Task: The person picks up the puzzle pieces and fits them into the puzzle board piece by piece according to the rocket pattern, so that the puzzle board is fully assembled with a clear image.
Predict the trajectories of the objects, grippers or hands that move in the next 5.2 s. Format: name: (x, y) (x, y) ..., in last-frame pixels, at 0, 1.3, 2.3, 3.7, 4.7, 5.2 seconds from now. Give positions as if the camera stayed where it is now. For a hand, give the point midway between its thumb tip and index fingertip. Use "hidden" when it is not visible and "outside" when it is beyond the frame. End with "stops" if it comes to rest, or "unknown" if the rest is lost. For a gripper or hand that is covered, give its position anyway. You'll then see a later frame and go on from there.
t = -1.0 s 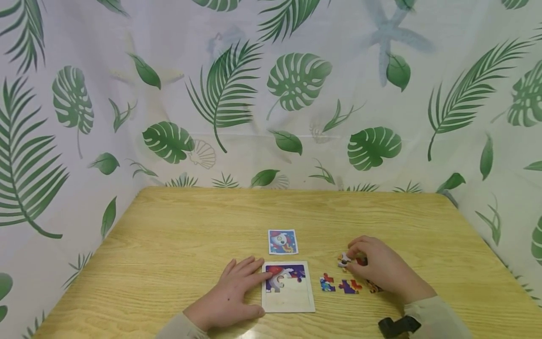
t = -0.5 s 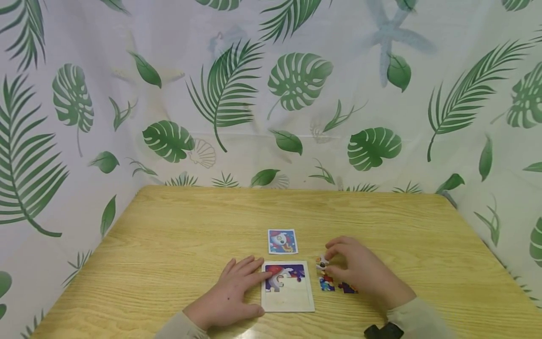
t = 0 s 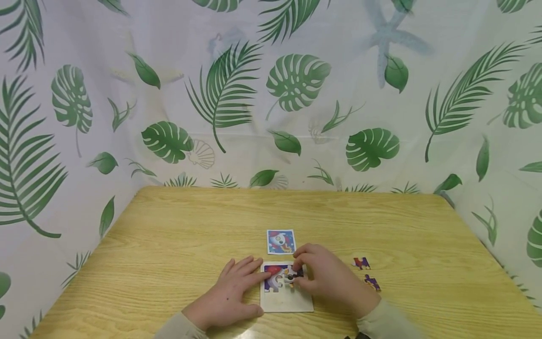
left hand: (278, 280) (286, 290) (281, 285) (280, 282) unknown
right hand: (301, 269) (295, 272) (295, 273) (360, 244) (363, 253) (363, 254)

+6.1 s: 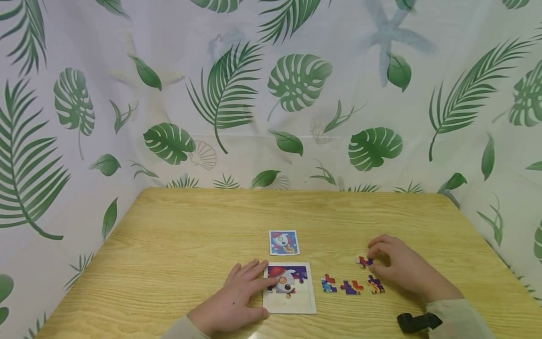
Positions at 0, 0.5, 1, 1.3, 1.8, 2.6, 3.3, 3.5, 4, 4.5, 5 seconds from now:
red and purple puzzle piece: (365, 262) (363, 261) (355, 256) (343, 259) (316, 274) (301, 283) stops
right hand: (368, 256) (366, 255) (358, 250) (348, 254) (325, 268) (310, 278) (307, 277) (308, 277) (309, 276) (314, 270) (332, 268)

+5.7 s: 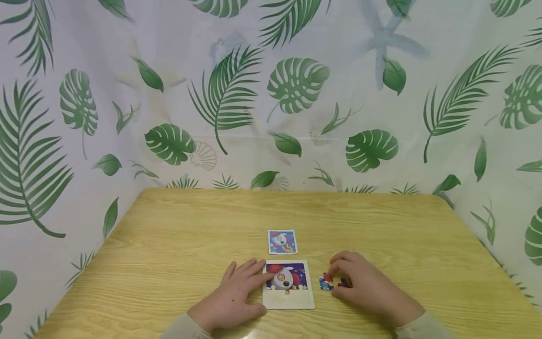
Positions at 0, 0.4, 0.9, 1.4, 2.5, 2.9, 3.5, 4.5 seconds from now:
blue and red corner puzzle piece: (326, 282) (326, 282) (326, 282) (326, 282) (284, 287) (272, 295) stops
right hand: (333, 275) (334, 274) (334, 274) (333, 274) (297, 279) (286, 285) (283, 285) (297, 269)

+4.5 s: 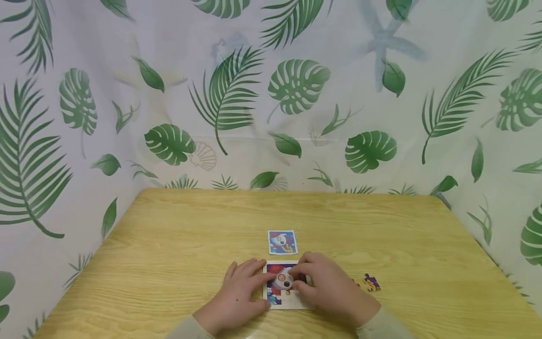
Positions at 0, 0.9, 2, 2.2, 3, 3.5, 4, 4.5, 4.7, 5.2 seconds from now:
purple and orange puzzle piece: (349, 285) (349, 285) (348, 285) (348, 284) (348, 282) (345, 282) (324, 283) (297, 289) (293, 294) (287, 296)
right hand: (298, 269) (347, 262) (353, 276) (353, 276) (352, 275) (350, 274) (331, 276) (307, 280) (303, 283) (299, 286)

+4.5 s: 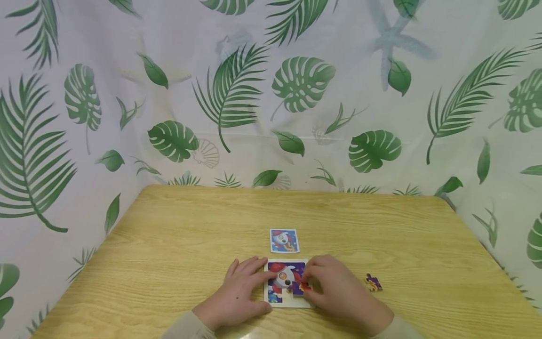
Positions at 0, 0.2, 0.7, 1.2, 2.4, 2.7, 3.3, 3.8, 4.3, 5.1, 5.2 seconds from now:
purple and orange puzzle piece: (299, 288) (294, 293) (288, 295) stops
right hand: (309, 279) (305, 282) (300, 285) (304, 284) (307, 281) (318, 272) (350, 262) (365, 264) (372, 269) stops

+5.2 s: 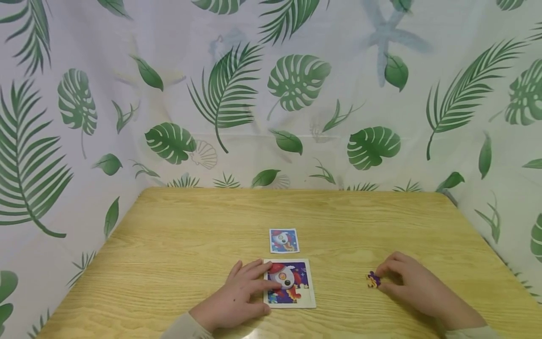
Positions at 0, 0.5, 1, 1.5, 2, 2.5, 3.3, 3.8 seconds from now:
purple and yellow corner puzzle piece: (373, 280) (372, 280) (360, 282) (330, 283) (304, 293) stops
right hand: (375, 271) (373, 274) (363, 274) (336, 277) (315, 284) (311, 285) stops

